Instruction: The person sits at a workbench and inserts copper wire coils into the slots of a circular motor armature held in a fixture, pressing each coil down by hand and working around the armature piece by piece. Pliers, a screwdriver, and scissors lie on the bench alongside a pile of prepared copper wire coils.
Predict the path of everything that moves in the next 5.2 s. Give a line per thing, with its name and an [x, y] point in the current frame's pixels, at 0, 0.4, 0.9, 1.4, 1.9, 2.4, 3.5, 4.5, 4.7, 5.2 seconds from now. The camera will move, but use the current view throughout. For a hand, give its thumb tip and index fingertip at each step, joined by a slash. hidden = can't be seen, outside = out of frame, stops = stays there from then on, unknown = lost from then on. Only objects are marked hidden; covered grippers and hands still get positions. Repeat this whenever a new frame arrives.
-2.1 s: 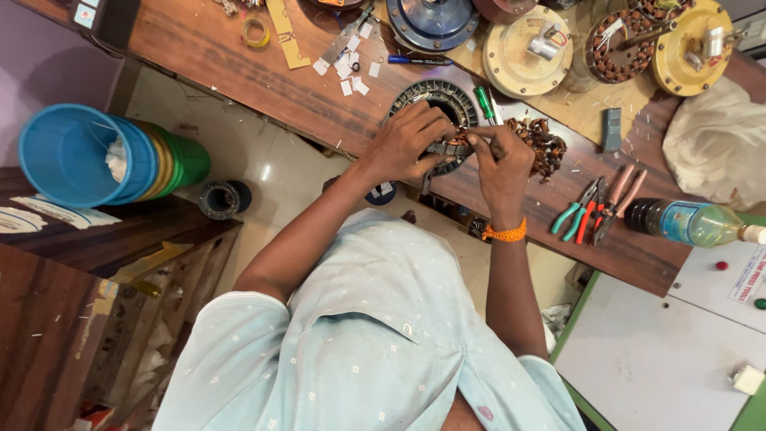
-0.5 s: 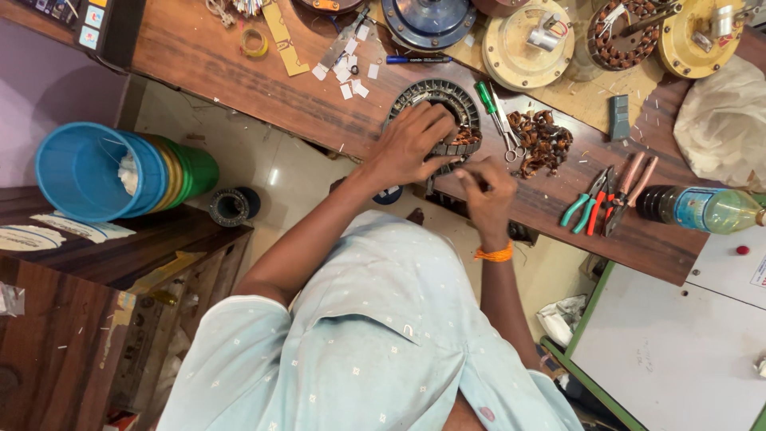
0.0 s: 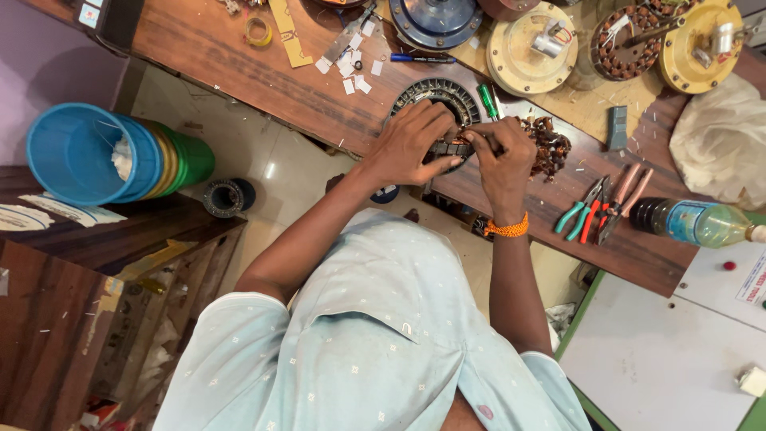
left hand: [456, 161]/[448, 129] [451, 133]/[457, 126] [446, 142]/[455, 138] [447, 168]/[449, 139] [451, 165]/[448, 141] [450, 162]/[447, 133] [449, 167]/[447, 132] [467, 128]/[457, 104] [459, 131]/[462, 121] [448, 151]/[444, 134]
right hand: [469, 133]/[474, 127] [463, 116]/[473, 112] [453, 161]/[458, 155] [452, 176]/[456, 174] [472, 149]/[477, 143] [465, 129]/[471, 126] [454, 174]/[460, 174] [470, 115]/[477, 112] [471, 122]/[485, 120] [444, 165]/[451, 169]

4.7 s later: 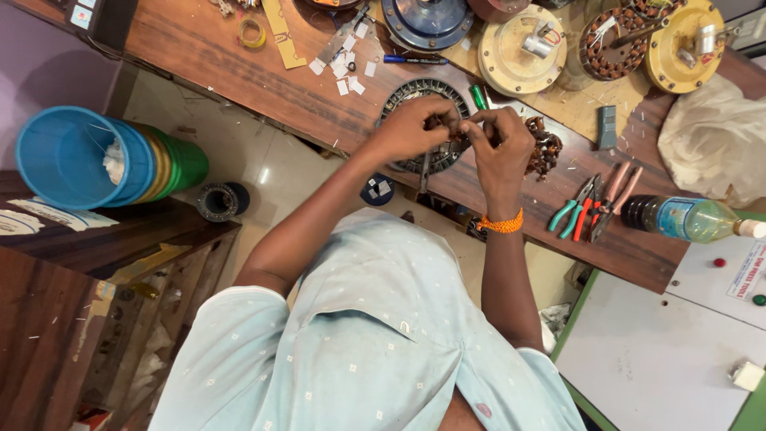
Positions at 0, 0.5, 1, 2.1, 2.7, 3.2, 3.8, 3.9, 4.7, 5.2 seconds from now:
left hand: [452, 131]/[455, 122] [442, 152]/[437, 135] [446, 158]/[439, 129] [446, 141]/[452, 134] [436, 164]/[437, 136] [442, 148]/[448, 126] [457, 125]/[454, 110] [457, 117]/[458, 112] [441, 140]/[447, 137] [434, 144]/[439, 135]
right hand: [463, 122]/[477, 121] [437, 166]/[445, 170] [471, 146]/[476, 144] [441, 151]/[449, 150] [436, 176]/[437, 171] [471, 148]/[475, 149] [459, 107]/[472, 107] [458, 106]/[472, 105] [433, 149]/[440, 146] [425, 159]/[430, 158]

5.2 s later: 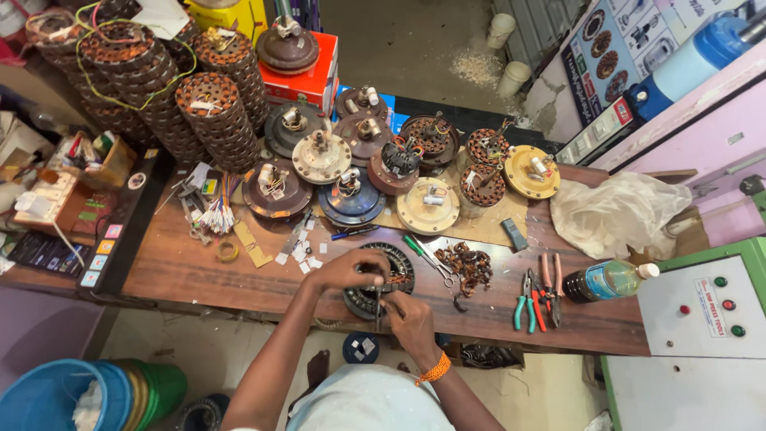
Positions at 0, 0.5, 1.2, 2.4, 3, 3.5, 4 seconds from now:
motor armature with shaft and copper coils: [379, 283] [382, 290] [386, 294] [390, 292] [395, 295] [391, 292] [385, 288]
left hand: [385, 288]/[387, 280] [385, 301]/[392, 276] [398, 302]/[394, 284] [391, 286]/[396, 283] [405, 311]/[403, 284] [399, 302]/[397, 285] [393, 281]/[393, 273]
right hand: [384, 301]/[387, 300] [415, 308]/[413, 298] [408, 286]/[411, 282] [402, 301]/[406, 296] [414, 321]/[414, 318] [415, 280]/[417, 279] [397, 279]/[400, 275]

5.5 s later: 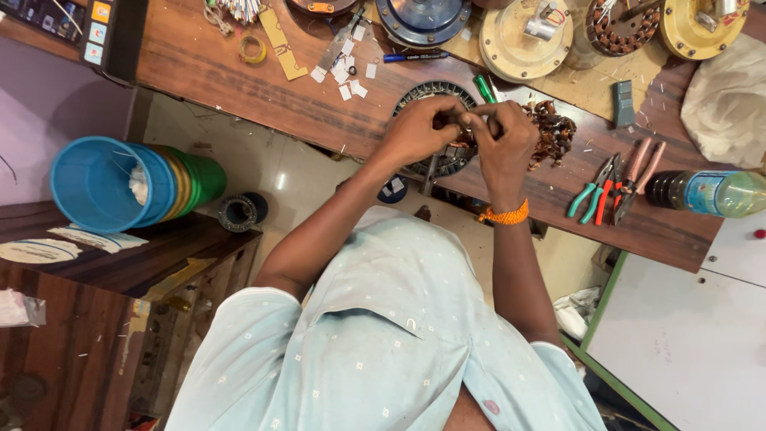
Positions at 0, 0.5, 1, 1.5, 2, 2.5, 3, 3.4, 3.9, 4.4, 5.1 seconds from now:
motor armature with shaft and copper coils: [440, 138] [440, 150] [443, 151] [443, 139] [441, 151] [446, 155] [441, 146] [438, 141] [443, 150] [444, 149] [439, 137]
left hand: [458, 131]/[460, 117] [442, 152]/[443, 139] [451, 167]/[451, 142] [470, 135]/[464, 114] [448, 148]/[456, 144] [459, 173]/[462, 144] [458, 165]/[459, 137] [456, 135]/[453, 128] [447, 161]/[452, 139] [450, 165]/[455, 144] [463, 131]/[467, 117]
right hand: [467, 115]/[477, 112] [432, 175]/[440, 178] [477, 164]/[478, 160] [474, 120]/[481, 117] [446, 170]/[455, 168] [468, 177]/[473, 179] [472, 133]/[479, 131] [466, 125]/[474, 126] [435, 175]/[441, 174] [481, 165]/[484, 162] [467, 115]/[477, 114]

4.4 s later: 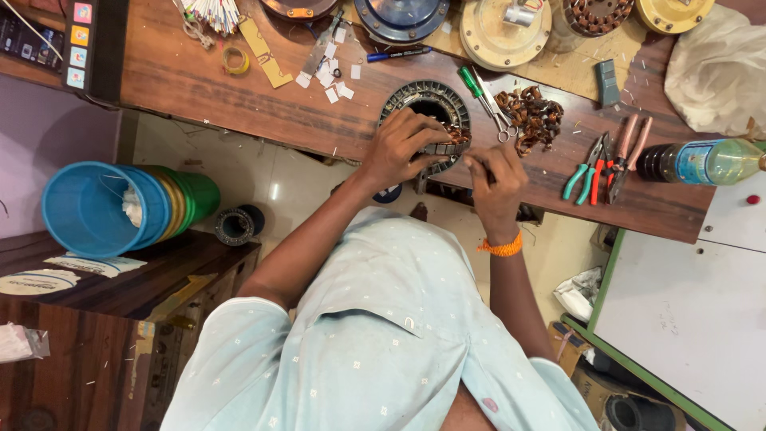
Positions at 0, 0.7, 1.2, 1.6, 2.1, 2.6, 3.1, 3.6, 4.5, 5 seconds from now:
left hand: [440, 159]/[443, 137] [450, 125]/[452, 110] [435, 151]/[436, 136] [444, 165]/[441, 143] [457, 139]/[444, 122] [448, 158]/[451, 130] [450, 162]/[445, 137] [437, 133]/[443, 127] [440, 165]/[434, 137] [438, 156]/[440, 135]
right hand: [471, 156]/[474, 153] [452, 108]/[462, 106] [431, 174]/[436, 176] [472, 167]/[478, 164] [461, 126]/[462, 120] [459, 128]/[468, 123] [452, 115]/[461, 109] [445, 127]/[453, 128] [432, 171]/[438, 173] [463, 138]/[466, 134]

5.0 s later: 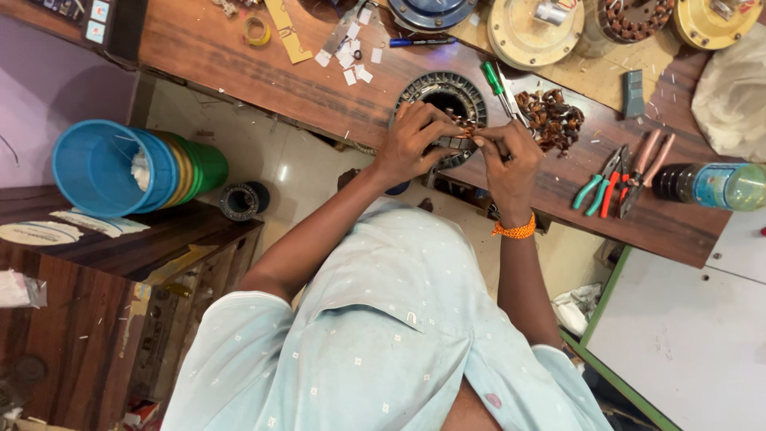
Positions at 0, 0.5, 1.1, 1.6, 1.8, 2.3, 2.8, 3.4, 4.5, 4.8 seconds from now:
motor armature with shaft and copper coils: [444, 138] [445, 116] [450, 126] [452, 138] [454, 134] [446, 133] [448, 136] [456, 138] [457, 141] [454, 133]
left hand: [454, 151]/[458, 131] [473, 108]/[471, 86] [455, 125]/[456, 115] [458, 154]/[460, 126] [467, 155]/[461, 124] [452, 120]/[454, 119] [467, 141]/[500, 88] [479, 133]/[518, 73] [466, 158]/[472, 134] [476, 142]/[476, 104]
right hand: [481, 136]/[484, 132] [482, 92]/[489, 92] [441, 149]/[446, 149] [489, 147]/[493, 144] [485, 124]/[490, 121] [463, 133]/[471, 131] [477, 126]/[483, 136] [477, 152]/[480, 154] [485, 147]/[494, 149] [490, 126]/[495, 124]

